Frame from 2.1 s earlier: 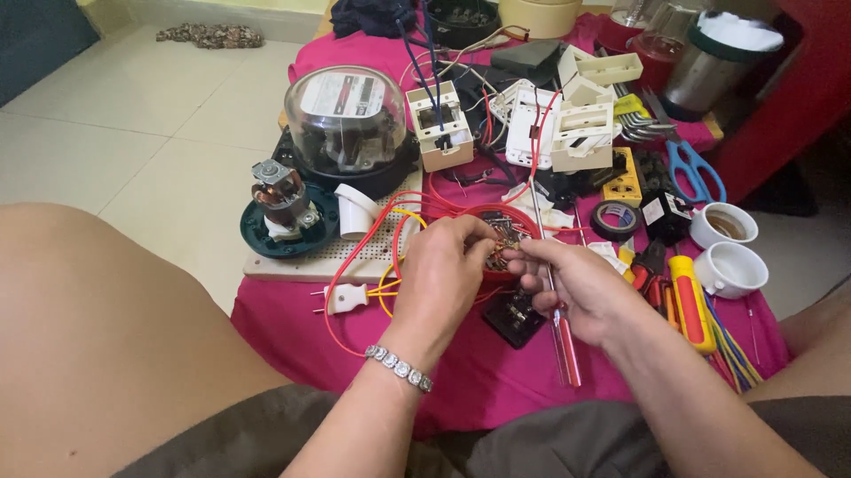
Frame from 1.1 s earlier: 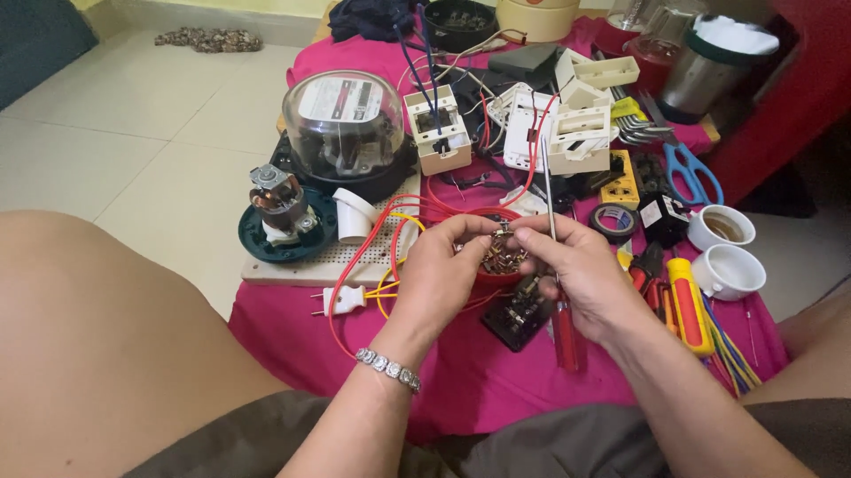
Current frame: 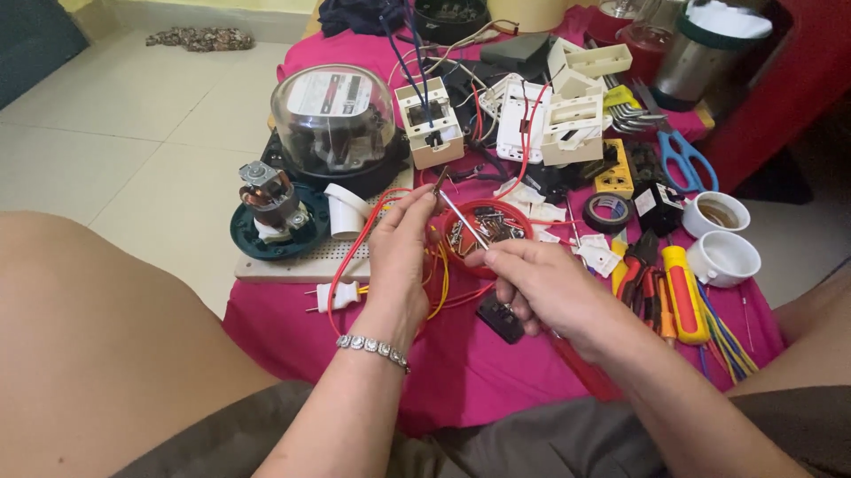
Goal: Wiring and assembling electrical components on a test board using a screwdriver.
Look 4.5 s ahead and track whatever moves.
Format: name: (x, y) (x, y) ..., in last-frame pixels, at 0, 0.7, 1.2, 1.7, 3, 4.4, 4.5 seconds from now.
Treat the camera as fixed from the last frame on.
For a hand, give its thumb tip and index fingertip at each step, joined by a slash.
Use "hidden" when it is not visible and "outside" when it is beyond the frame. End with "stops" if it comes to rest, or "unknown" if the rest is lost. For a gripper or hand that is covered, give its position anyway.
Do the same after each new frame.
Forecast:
red-handled screwdriver: (524, 289) (520, 301) (521, 304) (523, 295) (530, 270) (555, 263) (551, 264)
small brass terminal piece: (440, 182) (440, 184) (441, 186) (444, 185) (450, 194) (498, 233) (497, 233)
left hand: (432, 198)/(431, 186) (434, 196)/(434, 186) (437, 197)/(438, 187) (440, 195)/(435, 187) (443, 206)/(441, 200) (493, 243)/(493, 237) (492, 242)/(494, 237)
right hand: (495, 256)/(480, 257) (492, 256)/(466, 264) (490, 255)/(463, 262) (491, 255)/(469, 259) (504, 268)/(502, 259) (513, 231)/(508, 228) (511, 233)/(506, 230)

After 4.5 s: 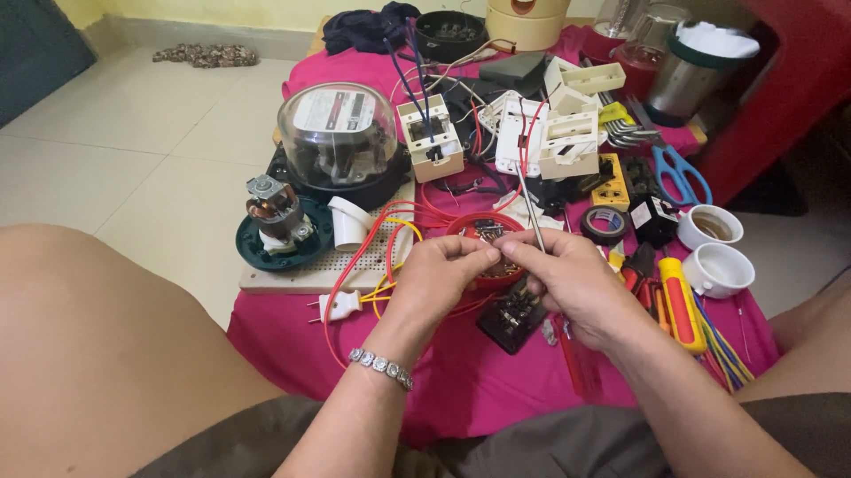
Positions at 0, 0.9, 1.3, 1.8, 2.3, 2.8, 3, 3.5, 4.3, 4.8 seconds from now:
red-handled screwdriver: (551, 279) (546, 285) (547, 285) (549, 286) (549, 288) (546, 294) (547, 292) (548, 298) (551, 297) (552, 280)
left hand: (492, 257)/(494, 252) (493, 269)/(489, 261) (490, 267)/(488, 264) (489, 266)/(488, 260) (489, 268)/(492, 263) (490, 271)/(492, 257) (484, 271)/(498, 252) stops
right hand: (511, 249)/(506, 246) (510, 248)/(503, 254) (509, 246)/(505, 254) (508, 247)/(504, 257) (512, 252)/(511, 264) stops

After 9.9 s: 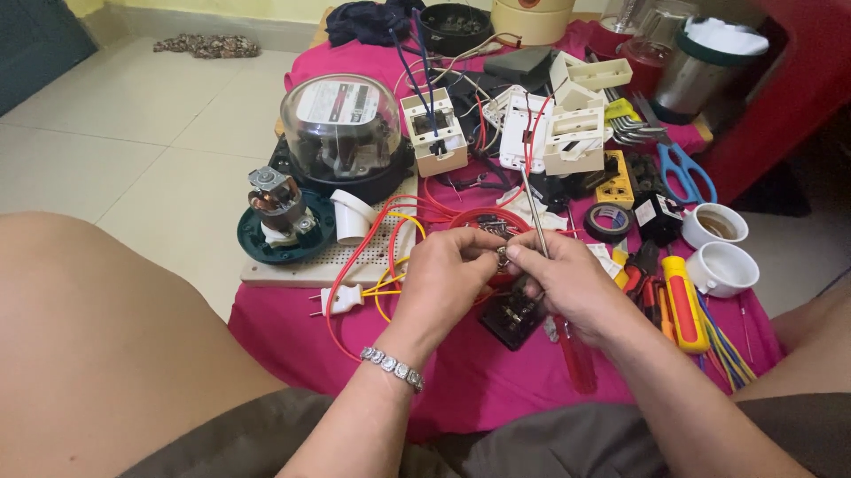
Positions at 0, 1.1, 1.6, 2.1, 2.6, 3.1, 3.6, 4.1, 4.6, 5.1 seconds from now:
red-handled screwdriver: (553, 276) (557, 266) (539, 301) (522, 304) (554, 293) (569, 265) (568, 266) stops
small brass terminal piece: (503, 254) (474, 217) (458, 197) (428, 179) (435, 186) (522, 260) stops
left hand: (488, 262)/(499, 245) (465, 231)/(464, 218) (455, 215)/(447, 203) (426, 196)/(421, 175) (433, 203)/(428, 185) (510, 274)/(514, 254) (504, 277)/(510, 258) stops
right hand: (516, 249)/(506, 249) (540, 221)/(527, 218) (503, 271)/(491, 270) (491, 304)/(482, 290) (535, 300)/(526, 284) (538, 255)/(536, 255) (535, 265)/(534, 266) stops

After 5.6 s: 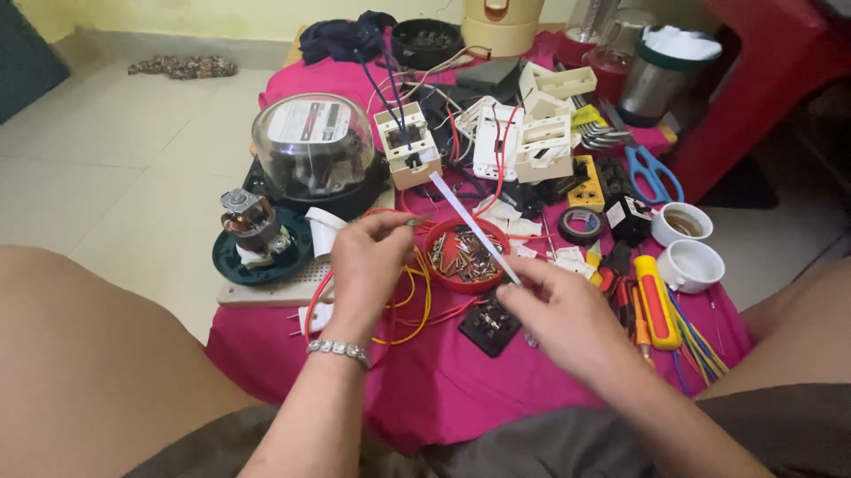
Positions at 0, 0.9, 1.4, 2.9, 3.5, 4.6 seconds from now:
red-handled screwdriver: (524, 289) (515, 315) (517, 317) (517, 310) stops
right hand: (507, 295)/(499, 270) (513, 329)/(500, 303) (521, 329)/(502, 308) (526, 313)/(514, 316) stops

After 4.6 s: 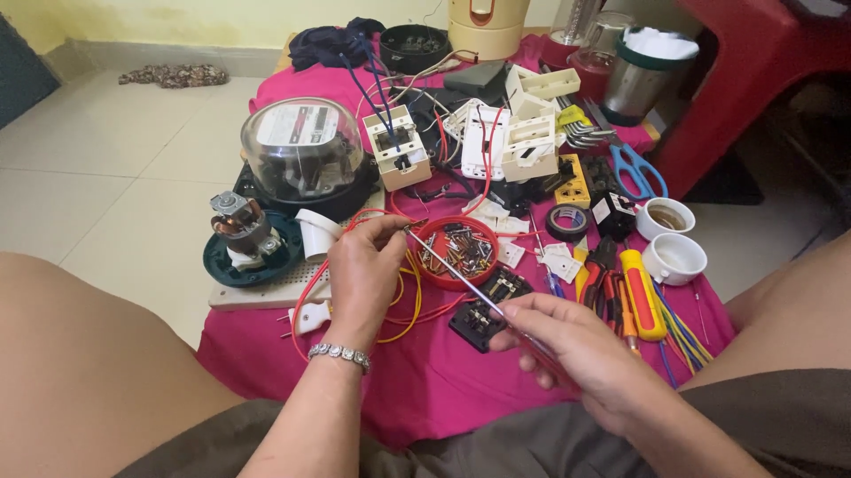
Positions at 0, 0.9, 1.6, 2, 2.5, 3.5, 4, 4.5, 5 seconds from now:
left hand: (398, 239)/(405, 225) (399, 238)/(404, 223) (397, 237)/(404, 223) (400, 237)/(405, 223) (401, 239)/(408, 226) (404, 236)/(411, 224) (405, 229)/(411, 223) (407, 227)/(411, 221) (403, 220)/(411, 215)
right hand: (514, 310)/(497, 320) (521, 303)/(498, 314) (508, 310)/(476, 318) (516, 308)/(472, 319) (511, 311)/(475, 312) (510, 309)/(486, 303) stops

